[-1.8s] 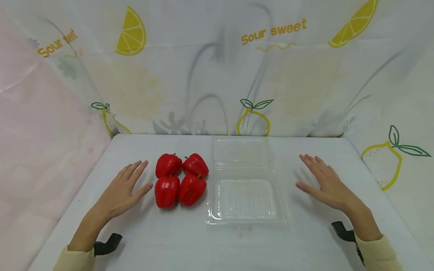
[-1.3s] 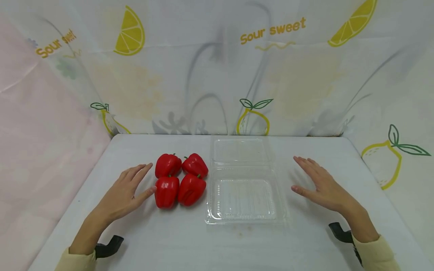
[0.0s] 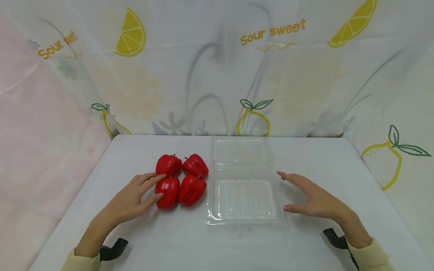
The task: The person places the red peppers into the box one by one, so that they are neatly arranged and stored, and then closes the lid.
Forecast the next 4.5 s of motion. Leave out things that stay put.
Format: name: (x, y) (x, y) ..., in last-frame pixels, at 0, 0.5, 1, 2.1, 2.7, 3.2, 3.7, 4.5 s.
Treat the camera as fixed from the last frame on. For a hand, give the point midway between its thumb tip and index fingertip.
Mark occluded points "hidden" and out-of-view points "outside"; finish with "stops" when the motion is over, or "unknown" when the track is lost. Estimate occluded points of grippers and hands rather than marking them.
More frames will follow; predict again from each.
left hand: (159, 189) (159, 189) (159, 189) (158, 191) (154, 193) (151, 194) (153, 192) (152, 200)

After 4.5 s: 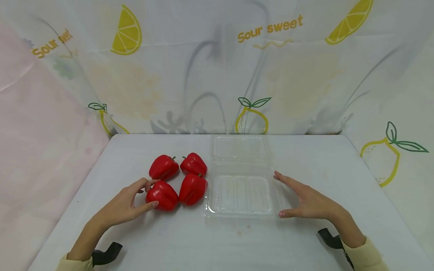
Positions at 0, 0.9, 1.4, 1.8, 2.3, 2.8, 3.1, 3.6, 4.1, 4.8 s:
red bell pepper: (163, 196) (164, 195) (163, 197) (164, 196) (178, 190) (192, 186) (201, 186) (213, 188) (226, 188) (245, 191)
left hand: (150, 199) (156, 196) (156, 198) (155, 198) (169, 193) (183, 189) (192, 189) (204, 191) (219, 191) (239, 194)

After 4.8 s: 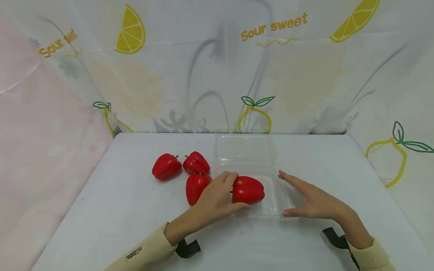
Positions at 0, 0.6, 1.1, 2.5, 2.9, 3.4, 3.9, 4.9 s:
red bell pepper: (248, 190) (255, 193) (261, 196) (265, 199) stops
left hand: (241, 193) (249, 197) (253, 199) (249, 198) (240, 195) (223, 191) (208, 189) (196, 184)

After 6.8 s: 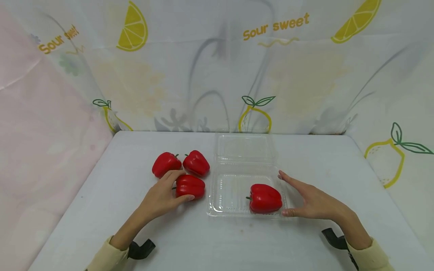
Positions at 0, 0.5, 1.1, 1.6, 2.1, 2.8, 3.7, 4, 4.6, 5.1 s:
red bell pepper: (190, 187) (190, 186) (190, 182) (204, 181) (221, 185) (231, 190) (232, 194) (232, 198) stops
left hand: (185, 186) (184, 186) (184, 181) (197, 181) (215, 185) (226, 191) (227, 195) (228, 199) (229, 201) (222, 194)

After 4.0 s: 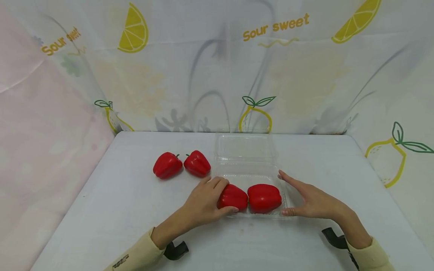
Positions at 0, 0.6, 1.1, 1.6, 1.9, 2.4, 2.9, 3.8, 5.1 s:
left hand: (229, 199) (230, 201) (223, 194) (202, 182) (189, 176) (177, 170) (170, 167) (166, 164) (163, 166)

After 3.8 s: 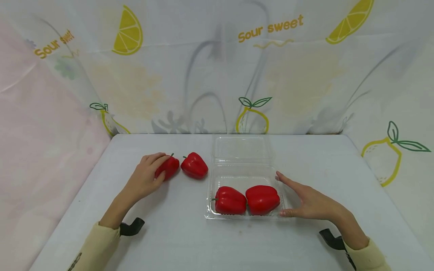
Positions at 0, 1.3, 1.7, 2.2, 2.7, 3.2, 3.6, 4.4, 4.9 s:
red bell pepper: (167, 168) (166, 168) (166, 168) (166, 169) (160, 172) (169, 171) (178, 172) (203, 168) (218, 166)
left hand: (162, 166) (160, 168) (158, 167) (158, 170) (152, 173) (160, 173) (170, 174) (196, 170) (209, 169)

